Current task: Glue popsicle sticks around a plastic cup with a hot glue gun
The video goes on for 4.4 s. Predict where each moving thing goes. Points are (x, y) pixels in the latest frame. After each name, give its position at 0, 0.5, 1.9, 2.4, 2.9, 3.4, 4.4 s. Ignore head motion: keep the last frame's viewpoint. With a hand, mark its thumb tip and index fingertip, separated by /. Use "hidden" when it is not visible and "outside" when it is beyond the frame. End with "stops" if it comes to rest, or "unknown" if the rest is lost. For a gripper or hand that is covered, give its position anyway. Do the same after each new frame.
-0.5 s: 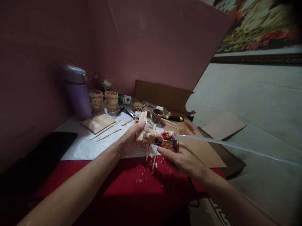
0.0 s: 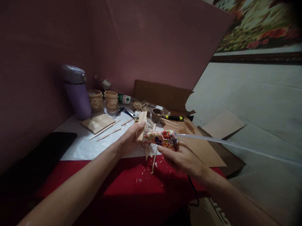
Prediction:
floral patterned hot glue gun: (163, 139) (165, 138) (168, 135) (169, 134) (170, 133) (171, 132) (173, 131)
clear plastic cup with popsicle sticks: (145, 128) (145, 128) (147, 130) (147, 131) (147, 132) stops
right hand: (157, 146)/(162, 155) (159, 144)/(160, 152) (161, 141)/(165, 150) (161, 140)/(167, 151) (163, 139)/(168, 149) (164, 137)/(172, 149) (165, 136)/(170, 146)

